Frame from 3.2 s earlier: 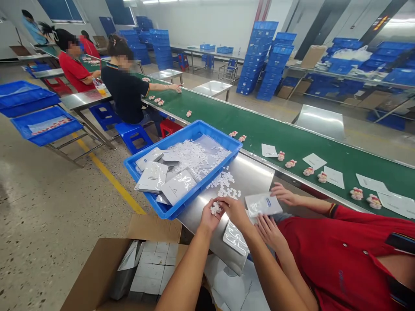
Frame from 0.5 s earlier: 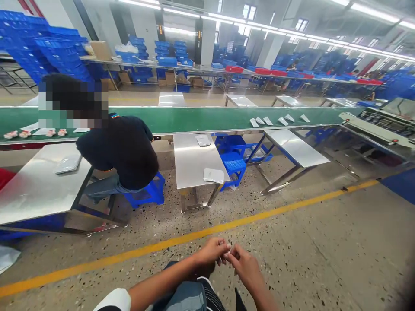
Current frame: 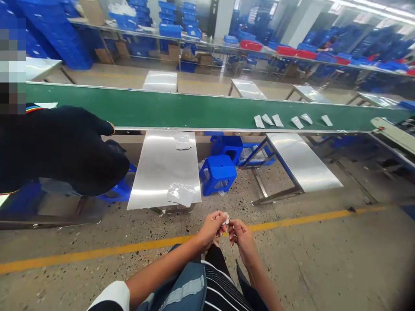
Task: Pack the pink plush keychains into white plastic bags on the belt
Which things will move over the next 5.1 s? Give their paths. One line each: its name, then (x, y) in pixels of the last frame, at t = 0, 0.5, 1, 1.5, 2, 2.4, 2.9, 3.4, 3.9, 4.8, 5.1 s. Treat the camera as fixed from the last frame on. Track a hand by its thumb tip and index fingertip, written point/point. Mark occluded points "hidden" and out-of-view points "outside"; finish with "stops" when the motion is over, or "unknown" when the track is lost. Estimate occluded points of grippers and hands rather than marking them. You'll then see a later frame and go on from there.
handful of small white discs: (226, 221) (222, 167) (197, 156) (175, 162) (167, 167) (171, 166) (174, 164) (182, 159) (178, 164) (174, 161) (175, 160)
left hand: (226, 213)/(227, 220) (220, 162)/(223, 167) (193, 154)/(198, 158) (169, 157)/(171, 157) (157, 166)/(162, 165) (166, 165)/(171, 166) (173, 161)/(173, 163) (182, 157)/(182, 159) (171, 162)/(173, 162) stops
right hand: (233, 221)/(229, 226) (227, 163)/(225, 167) (197, 151)/(197, 155) (173, 156)/(174, 160) (162, 163)/(166, 167) (165, 164)/(168, 167) (170, 162)/(171, 165) (175, 155)/(174, 158) (172, 157)/(173, 161) stops

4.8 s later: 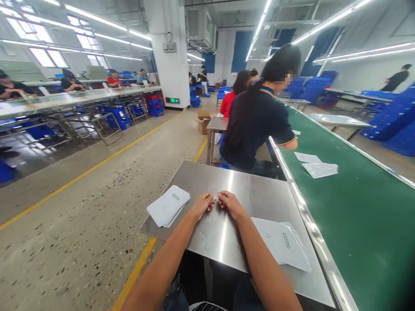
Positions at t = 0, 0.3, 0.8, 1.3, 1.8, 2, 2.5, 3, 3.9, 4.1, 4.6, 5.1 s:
handful of small white discs: (215, 200) (214, 200) (215, 199) (211, 203) (209, 200) (207, 200) (207, 202) (206, 196) (209, 198) (210, 197) (206, 201) (208, 202)
left hand: (215, 195)/(213, 200) (215, 194)/(212, 200) (213, 195)/(213, 196) (214, 194)/(214, 196) (209, 188)/(210, 189) (207, 187)/(210, 188) (208, 188)/(210, 189) (205, 188)/(209, 187) (206, 185)/(210, 185) (204, 181)/(210, 184) (206, 187)/(207, 183) (208, 187)/(210, 184)
right hand: (217, 193)/(218, 196) (216, 194)/(214, 196) (219, 190)/(218, 194) (214, 194)/(216, 196) (214, 193)/(213, 198) (212, 196)/(212, 197) (210, 197)/(210, 196) (215, 193)/(213, 194) (212, 187)/(211, 188) (213, 186)/(211, 187) (205, 195)/(204, 191) (218, 193)/(216, 189)

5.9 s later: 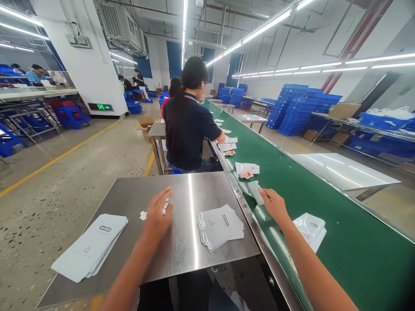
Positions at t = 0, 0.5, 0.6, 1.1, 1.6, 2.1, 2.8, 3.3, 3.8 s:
white plastic bag: (257, 192) (235, 224) (238, 225) (255, 227) (273, 302) outside (282, 201) stops
pink plush keychain: (246, 175) (246, 175) (246, 175) (253, 188) (269, 259) hidden hidden hidden hidden
white plastic bag: hidden hidden hidden hidden hidden hidden (223, 225) (219, 219) (230, 210)
pink plush keychain: (230, 153) (230, 153) (230, 153) (230, 153) (230, 153) (230, 153) (230, 153) (230, 153) (250, 189)
left hand: (171, 202)/(174, 191) (237, 223)/(238, 223) (238, 219)/(239, 221) (248, 226)/(243, 222) (258, 278)/(249, 260) (294, 307)/(280, 264) (228, 195)/(229, 191) (224, 209)/(223, 205) (230, 200)/(232, 207)
right hand: (260, 191)/(257, 192) (241, 210)/(232, 208) (242, 206)/(236, 204) (254, 182)/(256, 185) (271, 250)/(270, 251) (294, 292)/(282, 289) (273, 186)/(272, 187) (235, 197)/(232, 196) (248, 179)/(246, 184)

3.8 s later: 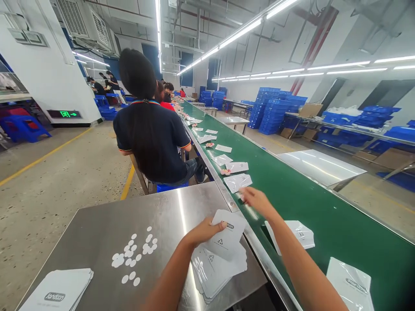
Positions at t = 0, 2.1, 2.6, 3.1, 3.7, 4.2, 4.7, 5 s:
white plastic bag: (226, 233) (263, 220) stops
white plastic bag: (222, 160) (225, 172) (230, 206) (239, 216) (249, 225) (262, 201) (268, 210) (268, 210)
pink plush keychain: (226, 172) (226, 172) (252, 203) (245, 191) (245, 212) hidden hidden hidden
white plastic bag: (224, 149) (224, 149) (224, 149) (224, 149) (224, 149) (224, 149) (263, 179) (239, 193)
left hand: (226, 223)/(229, 229) (224, 203)/(215, 189) (222, 204)/(220, 199) (237, 220)/(233, 214) (243, 225)/(240, 216) (228, 206)/(222, 196) (229, 205)/(226, 196) (245, 210)/(229, 188)
right hand: (242, 193)/(241, 197) (224, 175)/(224, 179) (251, 191)/(256, 201) (251, 186)/(248, 187) (240, 212)/(239, 216) (254, 189)/(257, 189) (242, 175)/(243, 176) (236, 186)/(236, 191)

